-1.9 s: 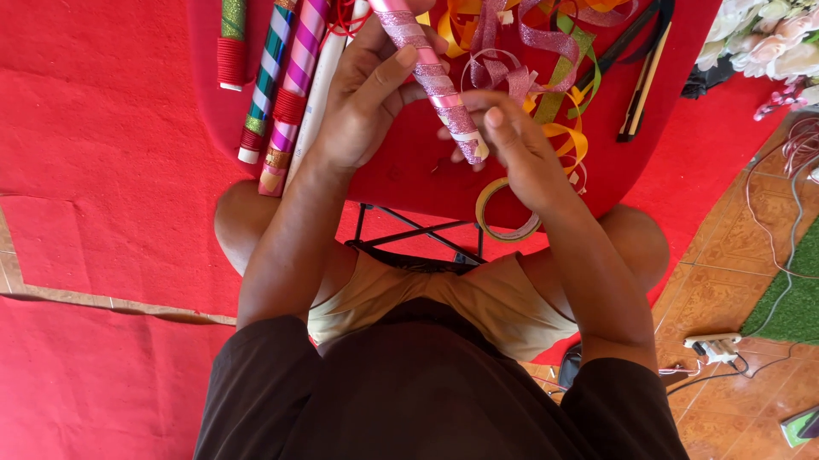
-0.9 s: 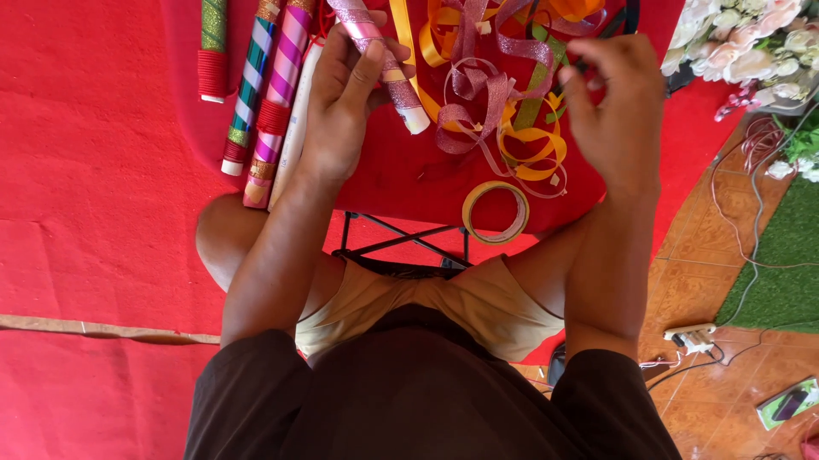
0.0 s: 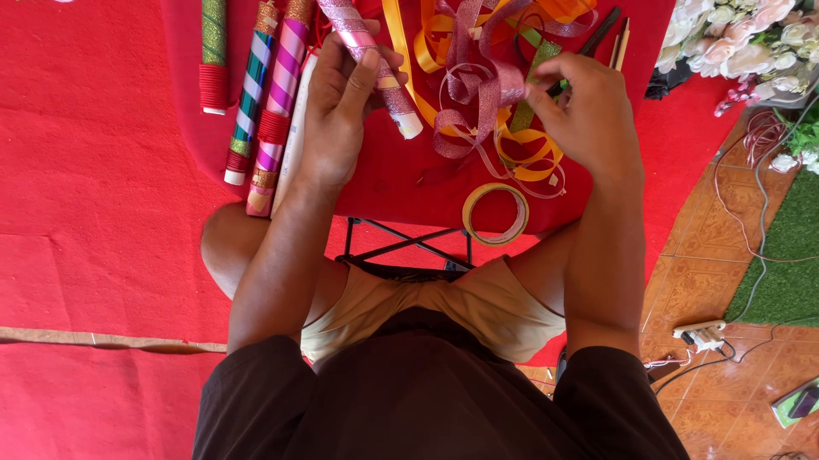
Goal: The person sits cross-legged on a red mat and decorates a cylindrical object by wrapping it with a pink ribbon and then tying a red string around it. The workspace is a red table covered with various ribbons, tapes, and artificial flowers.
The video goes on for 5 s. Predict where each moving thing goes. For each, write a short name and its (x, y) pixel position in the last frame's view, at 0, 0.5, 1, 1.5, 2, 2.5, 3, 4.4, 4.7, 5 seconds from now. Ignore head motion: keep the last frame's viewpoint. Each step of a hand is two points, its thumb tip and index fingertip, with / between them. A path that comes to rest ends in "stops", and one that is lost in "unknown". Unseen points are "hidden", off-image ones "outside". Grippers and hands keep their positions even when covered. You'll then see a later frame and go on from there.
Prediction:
pink ribbon-wrapped tube: (369, 57) (370, 56) (369, 56) (371, 57) (379, 60) (382, 63) (395, 70) (413, 83) (381, 71) (425, 89)
green glitter ribbon strip: (535, 79) (535, 82) (536, 78) (588, 44) (586, 42) (661, 36) (658, 40) (458, 47) (409, 20) (470, 69)
short curled orange ribbon: (529, 149) (529, 149) (534, 137) (529, 113) (522, 127) (522, 127) (522, 127) (505, 131) (509, 141) (509, 141)
left hand: (371, 56)/(380, 33) (374, 59)/(383, 35) (376, 60)/(385, 37) (378, 61)/(384, 38) (386, 67)/(393, 42) (389, 69)/(396, 47) (408, 82)/(415, 65) (423, 118)/(442, 80) (394, 93)/(410, 55) (433, 127)/(453, 98)
right hand: (533, 81)/(538, 73) (545, 85)/(548, 54) (561, 52)/(552, 39) (614, 43)/(662, 10) (591, 46)/(664, 12) (715, 29)/(765, 20) (681, 40)/(698, 54) (508, 90)/(503, 83) (565, 48)/outside (511, 83)/(513, 69)

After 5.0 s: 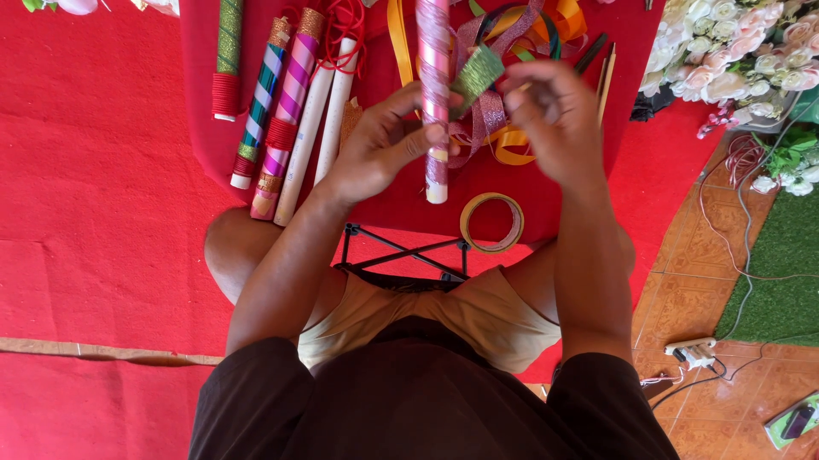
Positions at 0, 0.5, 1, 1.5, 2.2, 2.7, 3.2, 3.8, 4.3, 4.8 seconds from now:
pink ribbon-wrapped tube: (434, 96) (441, 88) (411, 67) (401, 63) (408, 68) (407, 68) (390, 58) (359, 53) (389, 66) (423, 128)
green glitter ribbon strip: (476, 77) (514, 86) (479, 120) (424, 139) (450, 126) (459, 126) (441, 123) (538, 47) (559, 64) (559, 64)
left hand: (441, 130)/(459, 105) (446, 128)/(459, 98) (430, 95)/(437, 66) (423, 93)/(429, 65) (435, 104)/(444, 77) (437, 109)/(446, 79) (419, 96)/(421, 64) (386, 76)/(386, 49) (411, 95)/(408, 78) (414, 224)/(416, 212)
right hand: (512, 94)/(513, 82) (521, 89)/(518, 85) (475, 111)/(476, 105) (443, 143)/(436, 114) (447, 133)/(467, 102) (438, 135)/(459, 99) (456, 120)/(459, 107) (524, 100)/(546, 68) (437, 156)/(445, 116) (498, 207)/(484, 183)

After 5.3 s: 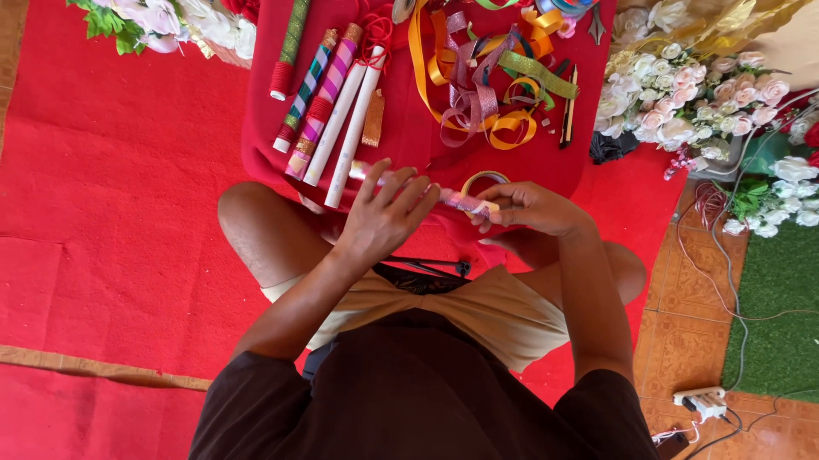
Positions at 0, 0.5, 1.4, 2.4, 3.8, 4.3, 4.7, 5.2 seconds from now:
pink ribbon-wrapped tube: (426, 190) (404, 206) (416, 188) (429, 187) stops
red string: (375, 40) (375, 40) (375, 40) (375, 21) hidden (576, 115) (462, 97) (475, 138)
roll of tape: (486, 195) (487, 198) (521, 171) stops
left hand: (425, 192)/(433, 191) (404, 204)/(408, 201) (425, 193)/(430, 181) (387, 35)/(383, 34) unknown
right hand: (490, 222)/(473, 205) (486, 233)/(483, 199) (519, 201)/(530, 177) (523, 201)/(549, 171) (522, 202)/(552, 172) (473, 199)/(489, 161) (489, 194)/(482, 194) (504, 188)/(489, 185)

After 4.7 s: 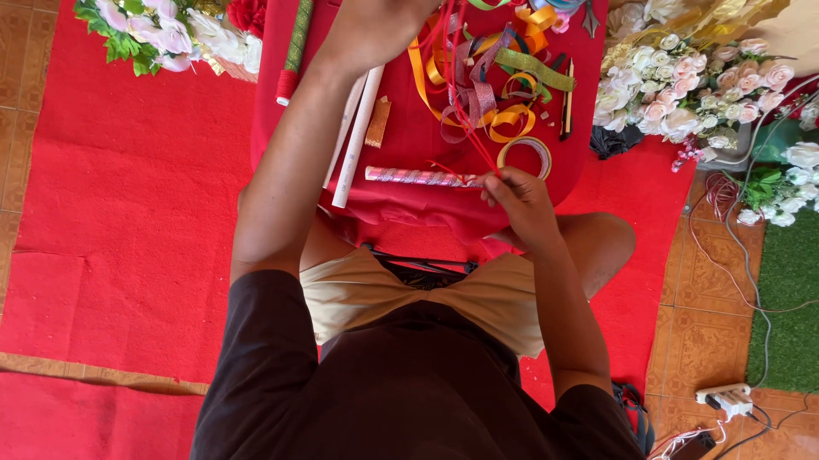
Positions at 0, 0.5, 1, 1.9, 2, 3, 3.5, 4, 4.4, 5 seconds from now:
red string: (458, 89) (474, 130) (476, 140) (460, 149) (462, 152) (458, 175) (465, 185) (494, 169) (508, 182) (505, 183)
right hand: (489, 182)/(482, 183) (504, 176)/(489, 175) (512, 165)/(496, 164) (472, 186)/(479, 155) (461, 190)/(468, 172) (464, 207)/(473, 203) (522, 186)/(526, 185) (568, 194)/(577, 183) (562, 207)/(568, 201) (556, 210)/(562, 205)

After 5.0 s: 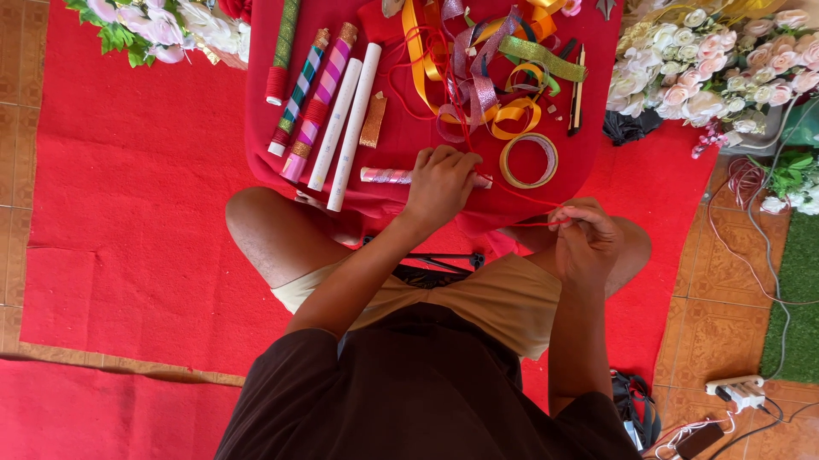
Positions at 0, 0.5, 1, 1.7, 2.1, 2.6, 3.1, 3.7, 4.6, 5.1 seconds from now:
pink ribbon-wrapped tube: (426, 178) (426, 178) (426, 178) (426, 178) (426, 178) (426, 178) (423, 178) (429, 121) (438, 128) (446, 130)
red string: (505, 189) (477, 173) (466, 192) (520, 191) (506, 197) (497, 205) (518, 184) (461, 129) stops
left hand: (474, 172)/(476, 161) (473, 74)/(475, 67) (468, 120)/(486, 99) (430, 191)/(444, 188) (447, 151)/(454, 138) (469, 156)/(485, 144) (447, 192)/(450, 173) (429, 104)/(435, 88) (445, 106)/(443, 86) (459, 108)/(465, 89)
right hand: (560, 217)/(567, 213) (537, 248)/(532, 251) (535, 268)/(522, 264) (640, 282)/(628, 271) (590, 299)/(581, 287) (576, 289)/(570, 267) (641, 254)/(617, 214) (553, 211)/(537, 188) (478, 75)/(473, 60) (481, 77)/(478, 64)

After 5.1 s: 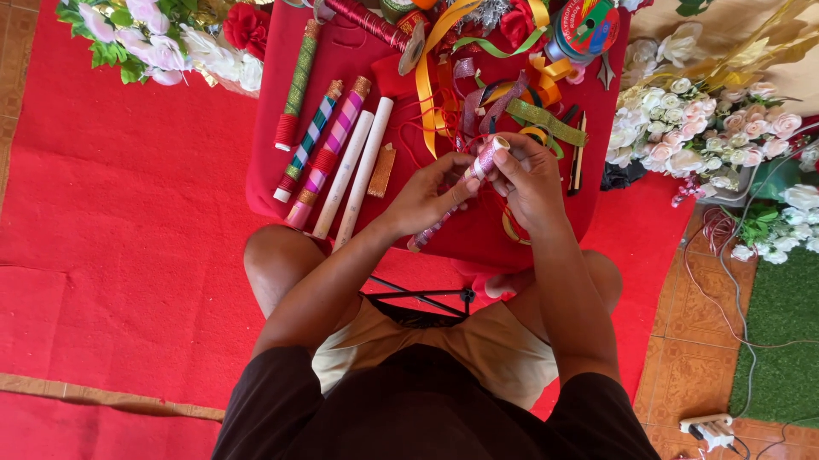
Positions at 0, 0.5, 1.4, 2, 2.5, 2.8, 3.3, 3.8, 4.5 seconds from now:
red string: (450, 121) (450, 121) (474, 180) (494, 172) (500, 164) (500, 166) (480, 183) (481, 184) (474, 183)
left hand: (478, 184)/(483, 163) (454, 157)/(466, 160) (473, 181)/(470, 166) (473, 187)/(480, 175) (466, 176)/(473, 158) (465, 171)/(477, 168) (468, 192)/(468, 171) (467, 202)/(471, 177) (471, 200)/(468, 180)
right hand: (497, 152)/(494, 137) (498, 155)/(486, 147) (486, 171)/(488, 143) (511, 163)/(509, 153) (530, 154)/(529, 147) (528, 158)/(528, 151) (491, 177)/(491, 171) (489, 162)/(489, 157) (485, 166)/(485, 162)

